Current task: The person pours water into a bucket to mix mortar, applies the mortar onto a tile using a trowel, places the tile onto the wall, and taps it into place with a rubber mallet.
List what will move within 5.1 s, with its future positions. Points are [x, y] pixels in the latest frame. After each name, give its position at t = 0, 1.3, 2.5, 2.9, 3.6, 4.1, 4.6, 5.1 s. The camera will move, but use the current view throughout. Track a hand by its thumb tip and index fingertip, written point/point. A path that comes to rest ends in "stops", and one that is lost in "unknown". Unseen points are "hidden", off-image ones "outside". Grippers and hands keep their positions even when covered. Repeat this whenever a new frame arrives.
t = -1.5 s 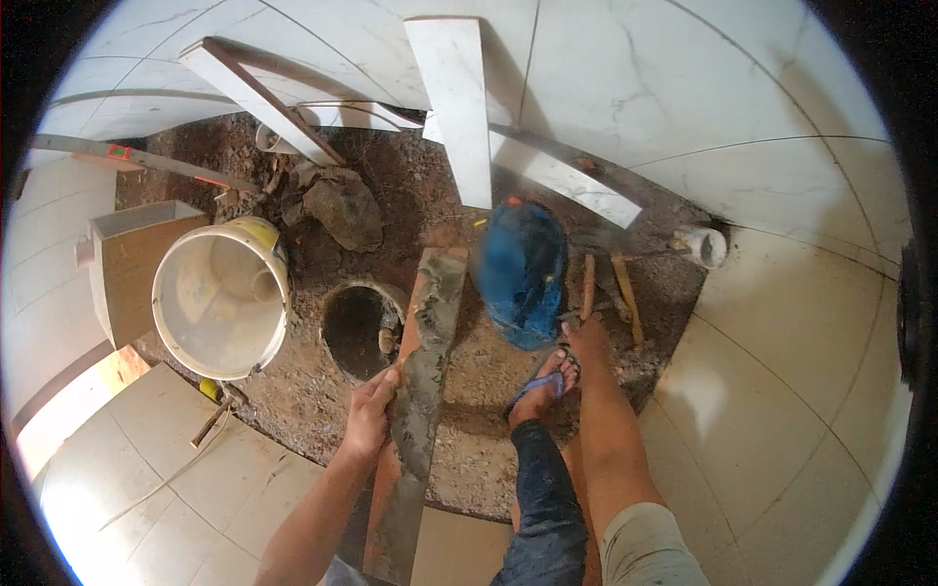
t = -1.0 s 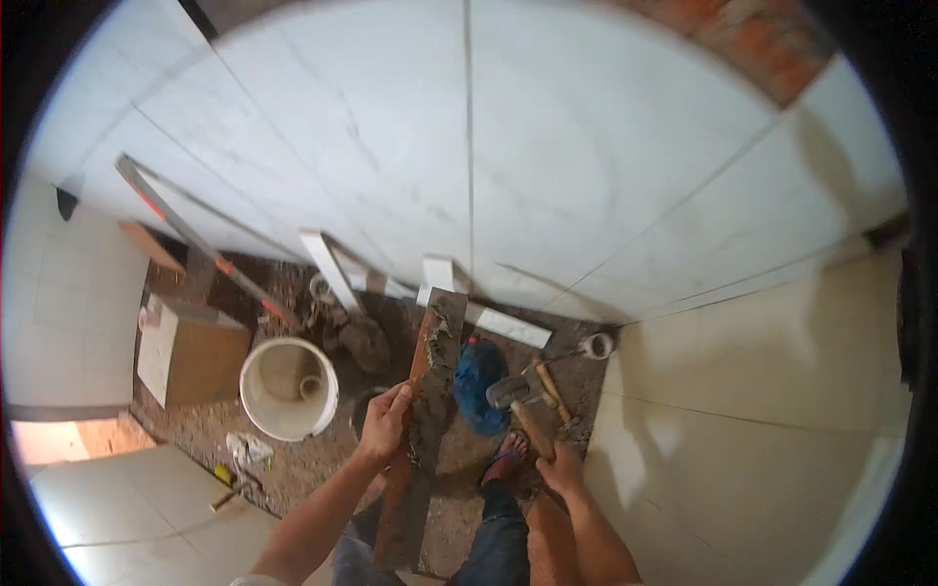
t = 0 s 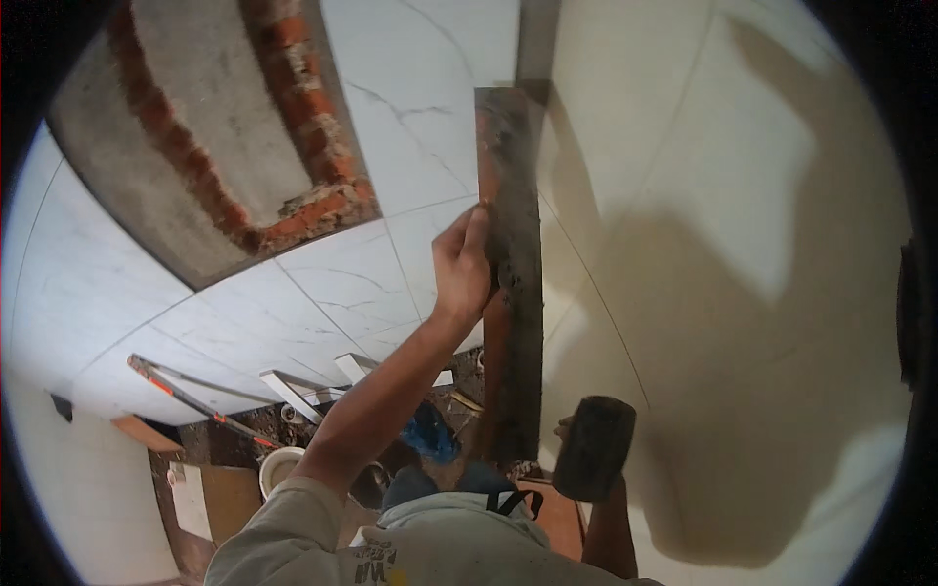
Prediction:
narrow white tile strip with mortar on its back: [511, 286] [561, 297] [578, 111] [572, 95] [564, 75] [539, 74] [521, 62] [508, 69]
black rubber mallet with wooden handle: [591, 451] [692, 499] outside outside [586, 125] [548, 125] [536, 137] [524, 183]
left hand: [479, 211]/[496, 208] [515, 231]/[530, 240] [507, 172]/[528, 178] [520, 167]/[532, 165] [522, 188]/[525, 177] [516, 217]/[519, 184] [483, 158]/[481, 153] outside
right hand: [571, 431]/[569, 420] [565, 409]/[635, 386] outside/[629, 19] outside [568, 161]/[573, 175] [519, 160]/[544, 160] [516, 182]/[535, 170] [494, 198]/[511, 190]

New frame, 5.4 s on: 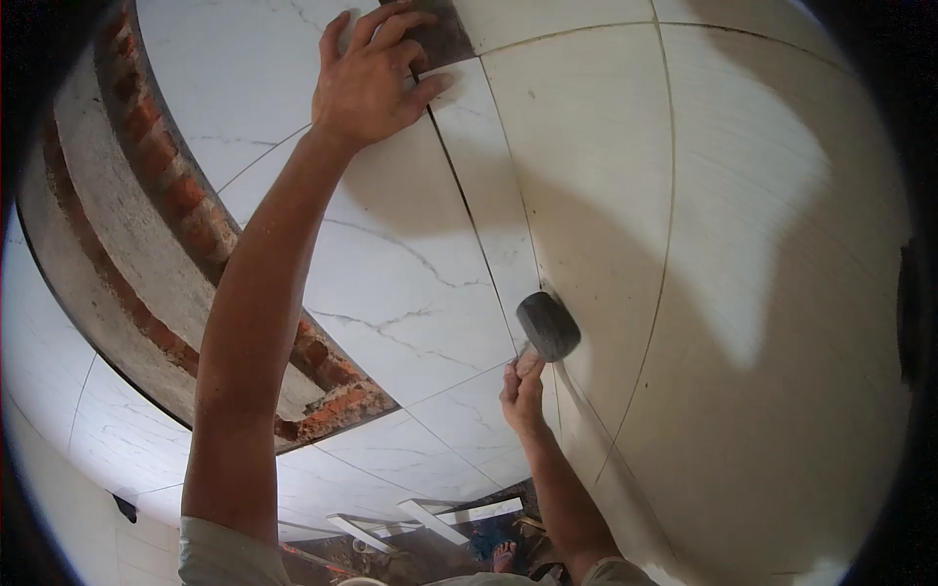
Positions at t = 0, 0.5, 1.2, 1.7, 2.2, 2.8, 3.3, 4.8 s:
black rubber mallet with wooden handle: [538, 346] [544, 349] [543, 348] [547, 332] [544, 318] [527, 264] [530, 251] [531, 225]
right hand: [508, 366]/[524, 354] [510, 366]/[521, 357] [513, 355]/[522, 351] [509, 344]/[523, 332] [513, 331]/[522, 326] [501, 315]/[517, 295] [496, 308]/[517, 288] [498, 277]/[516, 267]

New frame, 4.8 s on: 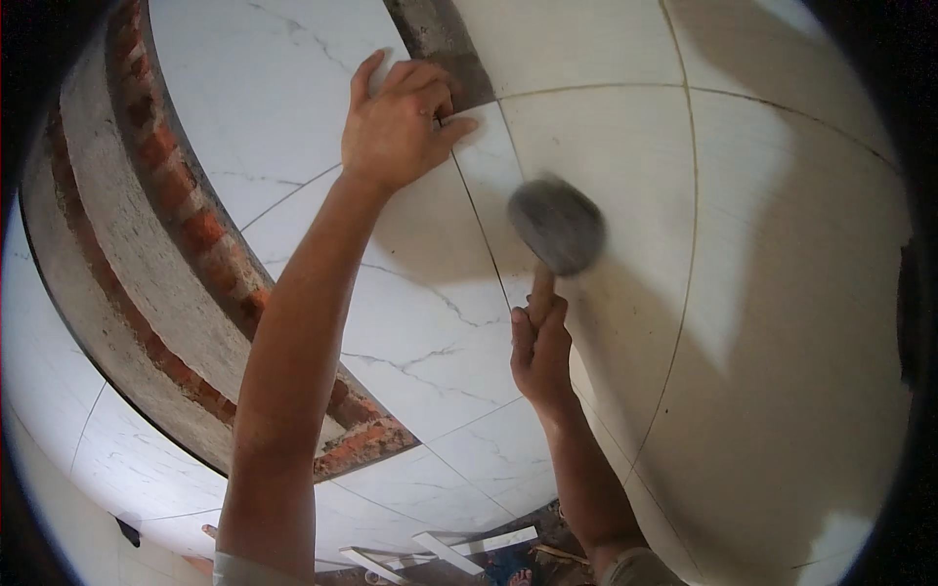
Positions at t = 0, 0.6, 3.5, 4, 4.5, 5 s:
narrow white tile strip with mortar on its back: [504, 234] [510, 240] [550, 247] [561, 244] [553, 234] [555, 233]
black rubber mallet with wooden handle: [548, 265] [560, 267] [616, 416] [597, 268] [594, 275] [637, 267]
left hand: [468, 123]/[440, 120] [467, 124]/[439, 126] [495, 106]/[457, 59] [483, 106]/[475, 70] [464, 94]/[472, 74] [467, 85]/[462, 64]
right hand: [518, 317]/[534, 306] [514, 293]/[539, 276] [576, 341]/[593, 305] [534, 207]/[533, 177] [532, 226]/[517, 202] [544, 208]/[556, 194]

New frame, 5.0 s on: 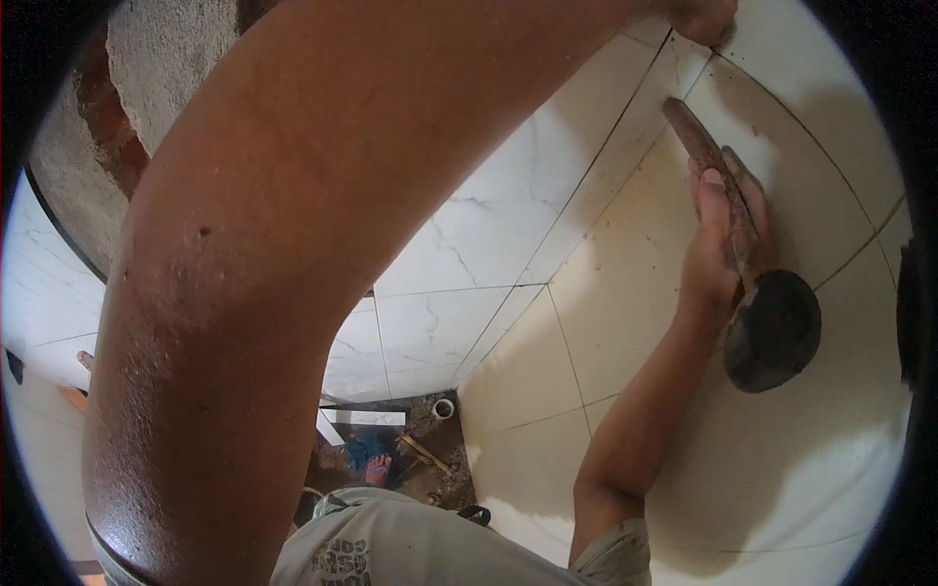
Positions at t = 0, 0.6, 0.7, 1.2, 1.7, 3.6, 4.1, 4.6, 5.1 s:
narrow white tile strip with mortar on its back: [613, 164] [602, 197] stops
black rubber mallet with wooden handle: [749, 267] [783, 168] [725, 117] [493, 413] [542, 444] [506, 463] [467, 495] [455, 450] [361, 404]
left hand: [689, 21]/[686, 2] [705, 153]/[664, 114] [721, 235]/[687, 138] [537, 278]/[548, 272] [440, 335]/[472, 311] [364, 419]/[375, 413] [275, 498]/[275, 496] [377, 458]/[378, 429] [347, 438]/[346, 435]
right hand: [720, 170]/[718, 163] [756, 100]/[698, 160] [701, 51]/[659, 118] [477, 411]/[475, 423] [557, 418]/[549, 393] [486, 431]/[491, 418] [453, 477]/[450, 465] [421, 440]/[426, 442] [567, 294]/[583, 262]

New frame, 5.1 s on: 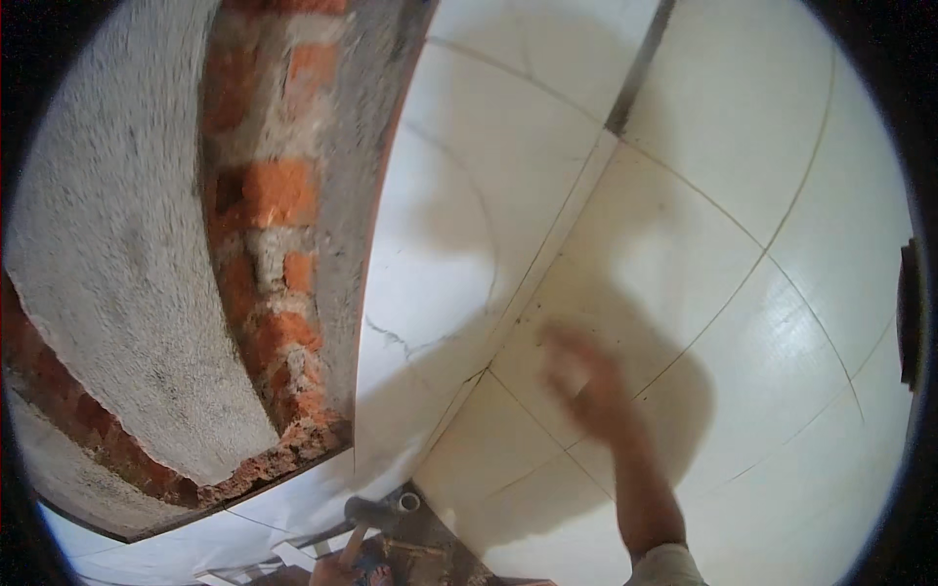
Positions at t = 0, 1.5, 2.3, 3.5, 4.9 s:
narrow white tile strip with mortar on its back: [550, 252] [550, 276] [612, 336] outside outside
black rubber mallet with wooden handle: [359, 530] [342, 541] [430, 494] outside hidden
left hand: [365, 567]/[360, 564] [359, 579]/[350, 572] [475, 522]/[467, 529] outside outside
right hand: [552, 382]/[553, 350] [600, 197]/[609, 142] [726, 322]/[733, 299] outside outside

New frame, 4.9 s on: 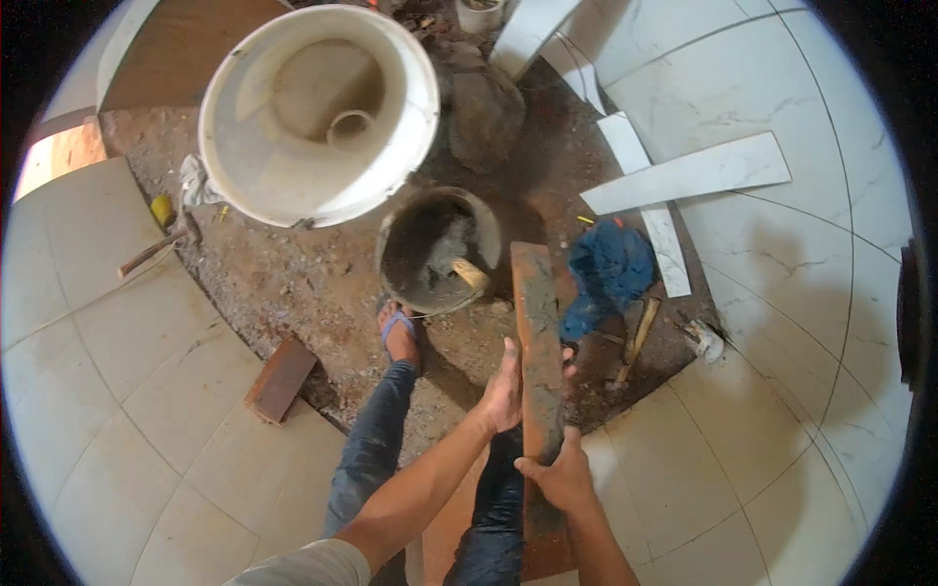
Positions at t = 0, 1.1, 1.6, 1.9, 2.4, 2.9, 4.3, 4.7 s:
narrow white tile strip with mortar on its back: [539, 374] [378, 431] [352, 431] [318, 424] [336, 450] [337, 435] hidden hidden
black rubber mallet with wooden handle: hidden [501, 363] [501, 363] [501, 363] [501, 363] [501, 363] outside hidden
mortar trowel with wooden handle: [457, 264] [448, 258] [461, 287] [439, 300] [446, 320] [464, 269] hidden hidden
left hand: [507, 340]/[546, 351] [349, 365]/[392, 371] [322, 357]/[366, 366] [290, 371]/[343, 390] [280, 434]/[358, 492] [271, 438]/[341, 488] unknown
right hand: [520, 461]/[564, 428] [457, 281]/[459, 273] [479, 318]/[494, 308] [468, 333]/[475, 304] [488, 298]/[466, 276] [485, 314]/[490, 287] outside unknown

